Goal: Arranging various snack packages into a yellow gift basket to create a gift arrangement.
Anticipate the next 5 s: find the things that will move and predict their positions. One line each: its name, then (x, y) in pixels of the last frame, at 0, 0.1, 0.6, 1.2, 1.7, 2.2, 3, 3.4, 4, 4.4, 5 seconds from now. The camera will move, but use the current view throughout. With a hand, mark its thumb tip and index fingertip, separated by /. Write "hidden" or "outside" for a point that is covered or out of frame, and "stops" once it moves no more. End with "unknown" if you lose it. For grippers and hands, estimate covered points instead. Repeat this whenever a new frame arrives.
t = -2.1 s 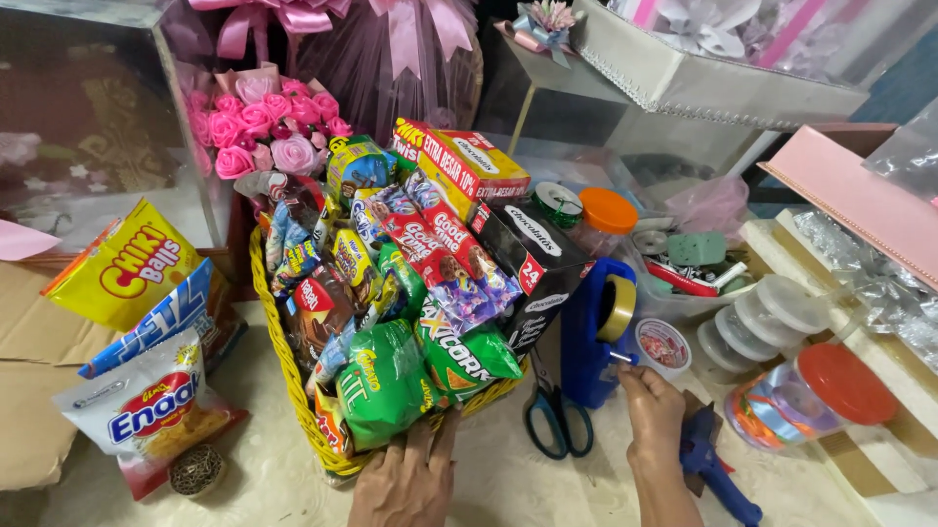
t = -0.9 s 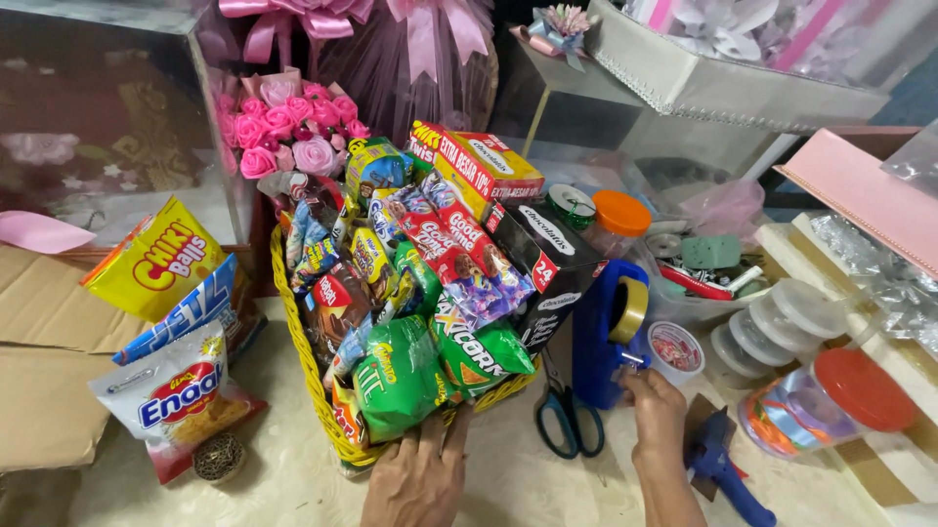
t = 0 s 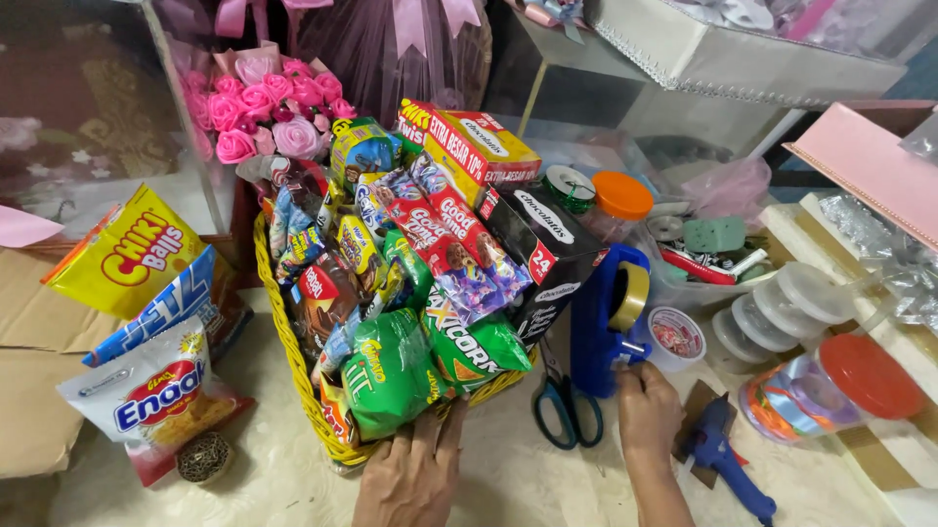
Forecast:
strip of clear tape: (624, 362) (624, 363) (500, 420) (470, 406) (471, 404) (485, 389) hidden hidden hidden hidden hidden
left hand: (444, 443)/(460, 396) (448, 440)/(461, 396) (458, 446)/(462, 399) (459, 441)/(464, 398) (452, 439)/(461, 401) (461, 407)/(467, 419) (454, 373)/(485, 299) (466, 370)/(473, 309) (459, 363)/(470, 307) (459, 365)/(471, 308) (475, 380)/(478, 304)
right hand: (624, 372)/(618, 380) (622, 370)/(616, 381) (511, 422)/(500, 418) (489, 406)/(480, 409) (491, 402)/(477, 406) (486, 402)/(483, 406) (487, 405)/(485, 404) (486, 401)/(477, 398) (488, 398)/(478, 393) (487, 410)/(477, 404) (550, 371)/(540, 367)

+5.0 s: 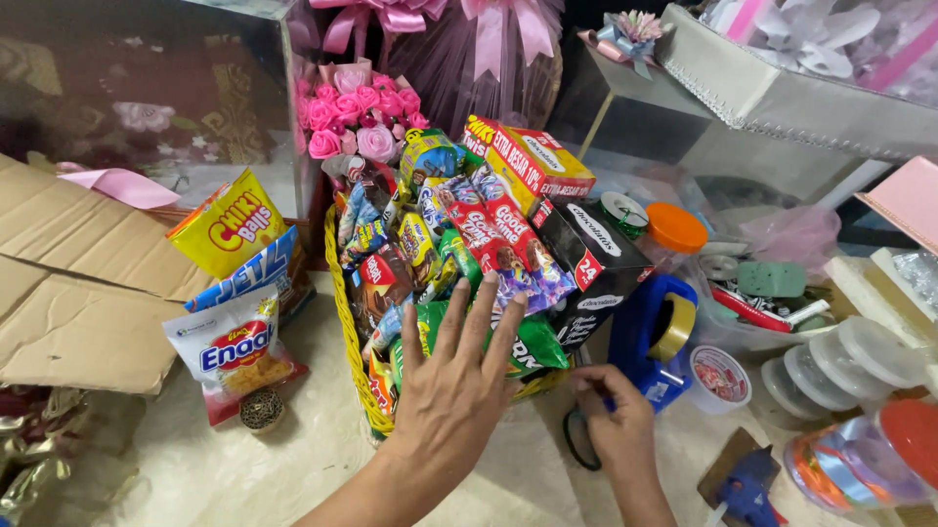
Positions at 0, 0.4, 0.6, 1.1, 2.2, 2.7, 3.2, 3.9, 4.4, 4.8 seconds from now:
left hand: (508, 374)/(522, 299) (409, 367)/(398, 309) (425, 413)/(392, 340) (490, 411)/(475, 340) (452, 422)/(434, 343) (348, 439)/(321, 389) (395, 450)/(358, 393) (375, 410)/(350, 364) (349, 409)/(333, 358) (331, 399)/(321, 357)
right hand: (581, 384)/(572, 380) (552, 412)/(542, 403) (532, 410)/(529, 404) (523, 425)/(518, 424) (556, 396)/(546, 390) (592, 301)/(583, 231) (606, 324)/(631, 233) (548, 386)/(558, 327) (546, 421)/(542, 376) (691, 375)/(689, 367)

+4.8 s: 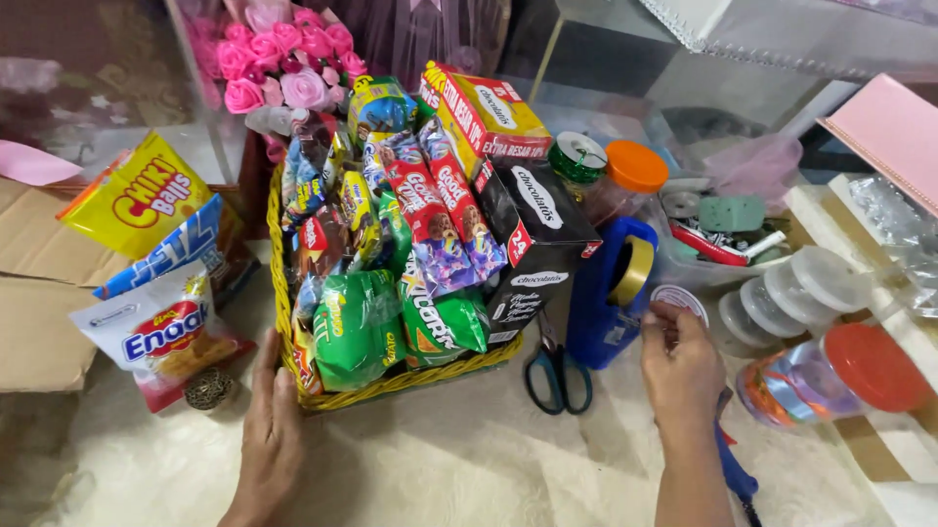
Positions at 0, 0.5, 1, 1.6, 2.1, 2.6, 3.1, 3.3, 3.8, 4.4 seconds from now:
strip of clear tape: hidden hidden (627, 303) (628, 319) (623, 323) (624, 326) (620, 338) (624, 351) (475, 457) (444, 496)
left hand: (282, 375)/(270, 332) (270, 383)/(263, 340) (279, 383)/(268, 342) (286, 388)/(273, 342) (245, 394)/(249, 352) unknown
right hand: (651, 318)/(650, 310) (631, 310)/(624, 313) (634, 306)/(635, 306) (631, 328)/(635, 338) (624, 327)/(622, 334) (622, 327)/(618, 338) (618, 343)/(616, 350) (619, 354)/(620, 363) (483, 457)/(483, 469) (449, 494)/(458, 498)

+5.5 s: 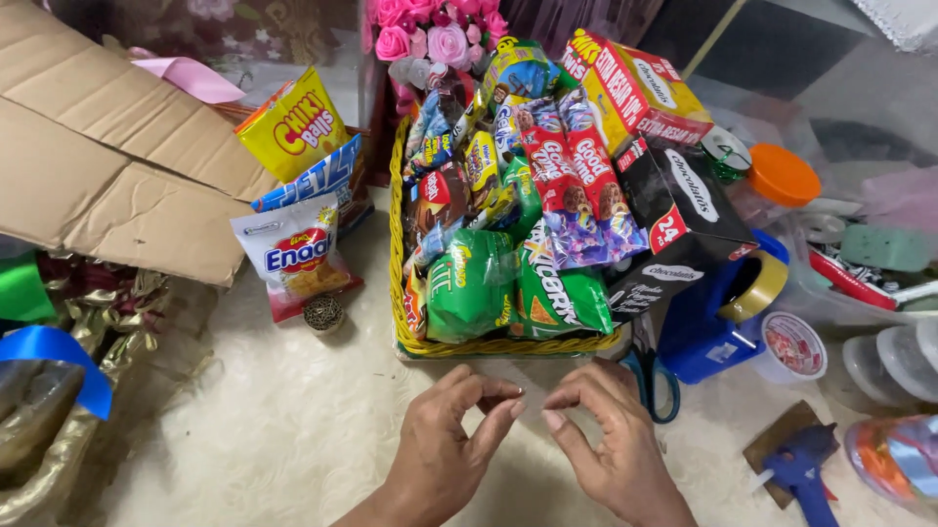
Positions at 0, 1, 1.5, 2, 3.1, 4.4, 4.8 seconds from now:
strip of clear tape: (533, 405) (583, 340) (579, 338) (577, 338) (584, 352) (588, 346) (582, 344)
left hand: (519, 403)/(520, 392) (573, 394)/(573, 338) (571, 413)/(564, 337) (570, 425)/(556, 342) (548, 420)/(549, 369) (568, 369)/(566, 348) (561, 361)/(555, 370)
right hand: (552, 408)/(553, 412) (596, 339)/(606, 344) (593, 338)/(601, 342) (587, 336)/(596, 345) (590, 356)/(595, 361) (587, 342)/(598, 341) (592, 346)/(593, 346)

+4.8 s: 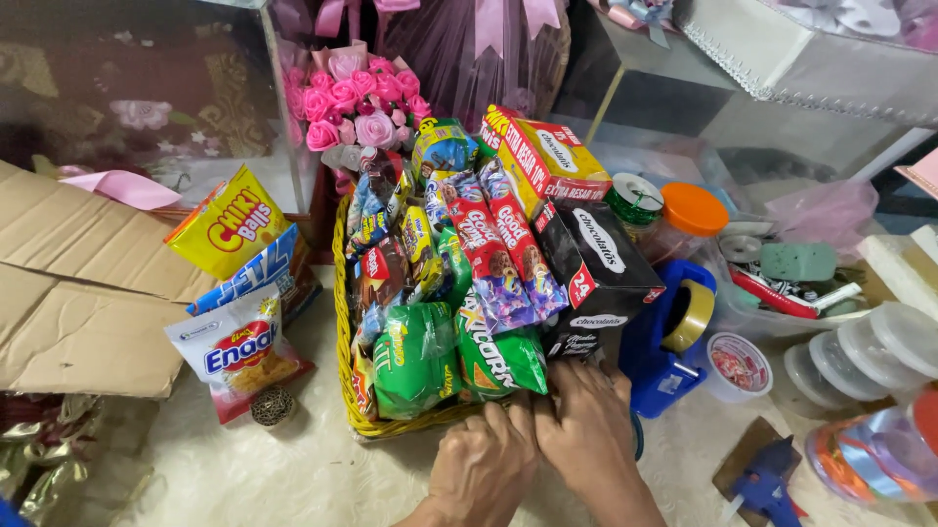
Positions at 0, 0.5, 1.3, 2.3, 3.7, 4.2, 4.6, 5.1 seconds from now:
strip of clear tape: hidden hidden hidden (689, 350) (679, 373) (681, 376) (680, 386) (515, 459)
left hand: (514, 418)/(511, 427) (512, 421)/(511, 415) (512, 424)/(514, 414) (358, 422)/(350, 389) (359, 415)/(354, 382) (361, 415)/(356, 384) (359, 418)/(356, 384) (440, 499)/(426, 456)
right hand: (544, 397)/(545, 396) (563, 373)/(552, 405) (548, 387)/(533, 377) (697, 347)/(685, 369) (675, 379)/(669, 383) (677, 380)/(671, 403) (680, 392)/(670, 391) (537, 485)/(508, 465)

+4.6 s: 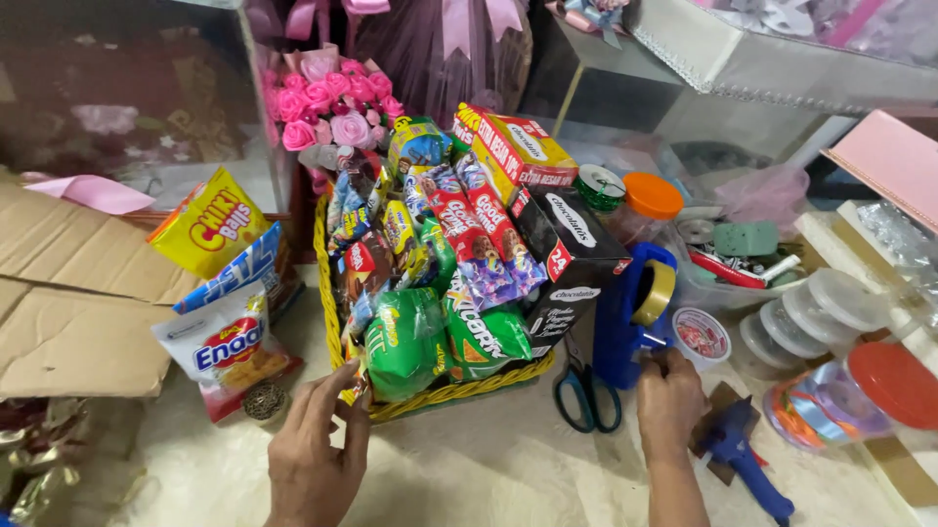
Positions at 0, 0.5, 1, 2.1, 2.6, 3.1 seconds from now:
strip of clear tape: (651, 354) (508, 426) (440, 439) (478, 437) (457, 444) (462, 392)
left hand: (358, 398)/(354, 364) (443, 460)/(427, 424) (442, 445)/(437, 421) (442, 450)/(438, 448) (447, 442)/(441, 442) (424, 408)/(438, 374)
right hand: (651, 360)/(643, 360) (530, 447)/(501, 432) (485, 457)/(448, 438) (522, 400)/(487, 420) (467, 441)/(473, 450) (488, 403)/(487, 417)

